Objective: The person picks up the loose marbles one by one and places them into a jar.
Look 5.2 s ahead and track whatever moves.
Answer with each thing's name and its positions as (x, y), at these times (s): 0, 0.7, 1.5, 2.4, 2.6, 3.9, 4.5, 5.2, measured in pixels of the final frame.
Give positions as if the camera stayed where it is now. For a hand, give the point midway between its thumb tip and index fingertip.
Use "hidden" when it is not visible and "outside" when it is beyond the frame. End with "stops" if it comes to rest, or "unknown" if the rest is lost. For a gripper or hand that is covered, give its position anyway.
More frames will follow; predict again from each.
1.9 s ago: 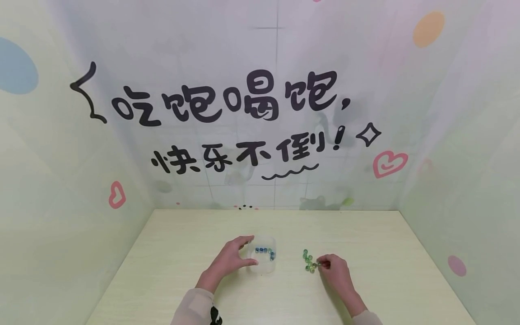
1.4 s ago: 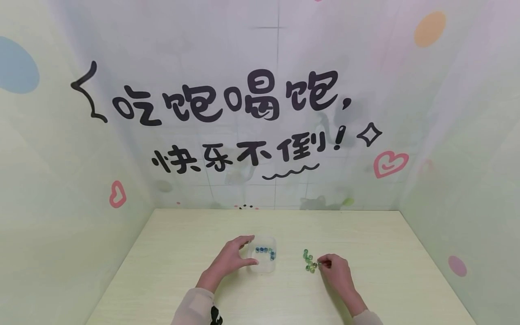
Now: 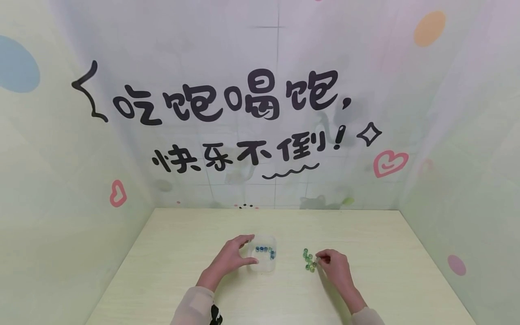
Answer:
green glass marble: (318, 259) (315, 257) (309, 255) (301, 254) (300, 254) (287, 252) (282, 252) (277, 253)
right hand: (311, 259) (307, 257) (302, 256) (293, 255) (292, 255) (278, 251) (274, 252) (269, 253)

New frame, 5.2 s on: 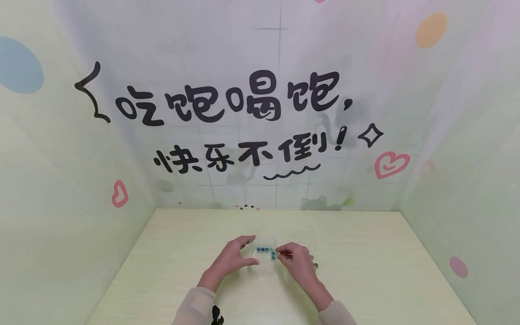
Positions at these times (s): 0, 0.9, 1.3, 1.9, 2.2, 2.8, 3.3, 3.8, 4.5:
green glass marble: (278, 254) (275, 254) (274, 254) (266, 255) (262, 255) (254, 256) stops
right hand: (270, 254) (266, 254) (267, 254) (270, 253) (272, 253) (277, 250) (283, 248) (289, 247) (298, 249)

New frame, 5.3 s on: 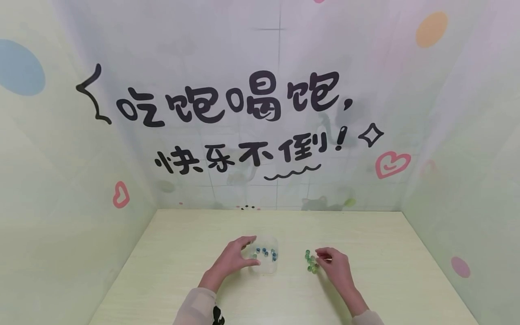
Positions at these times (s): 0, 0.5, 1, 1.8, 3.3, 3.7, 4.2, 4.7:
dark green glass marble: (317, 266) (317, 266) (317, 266) (317, 265) (317, 264) (317, 263) (316, 260) (311, 256)

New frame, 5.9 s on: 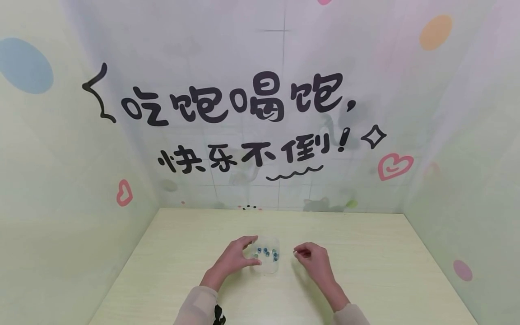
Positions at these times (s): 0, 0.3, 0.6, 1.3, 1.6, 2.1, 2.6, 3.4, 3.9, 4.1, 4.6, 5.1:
dark green glass marble: (296, 253) (292, 253) (287, 253) (281, 254) (279, 254) (277, 253) hidden hidden hidden hidden hidden hidden
right hand: (288, 252) (284, 253) (279, 252) (273, 253) (272, 254) (269, 254) (271, 254) (280, 255) (285, 255) (288, 255) (296, 255) (304, 256)

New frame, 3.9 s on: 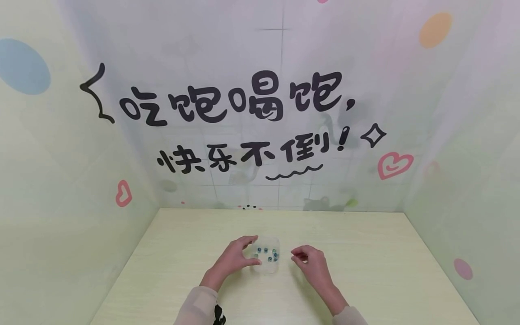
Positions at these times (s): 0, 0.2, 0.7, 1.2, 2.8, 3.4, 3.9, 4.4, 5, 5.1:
right hand: (285, 255) (288, 255) (296, 255) (304, 256) (308, 269) stops

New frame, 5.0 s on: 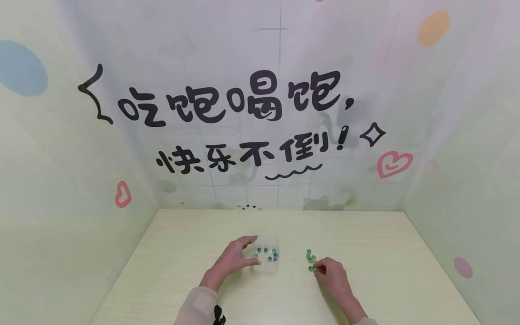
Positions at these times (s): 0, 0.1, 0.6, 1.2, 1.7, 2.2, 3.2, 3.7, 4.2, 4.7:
yellow-green glass marble: (315, 269) (315, 269) (315, 267) (312, 263) (306, 258) (298, 255) (287, 251) (282, 252) (278, 252) (276, 252)
right hand: (308, 270) (308, 270) (308, 268) (304, 263) (298, 259) (290, 256) (279, 252) (275, 252) (271, 253) (269, 253)

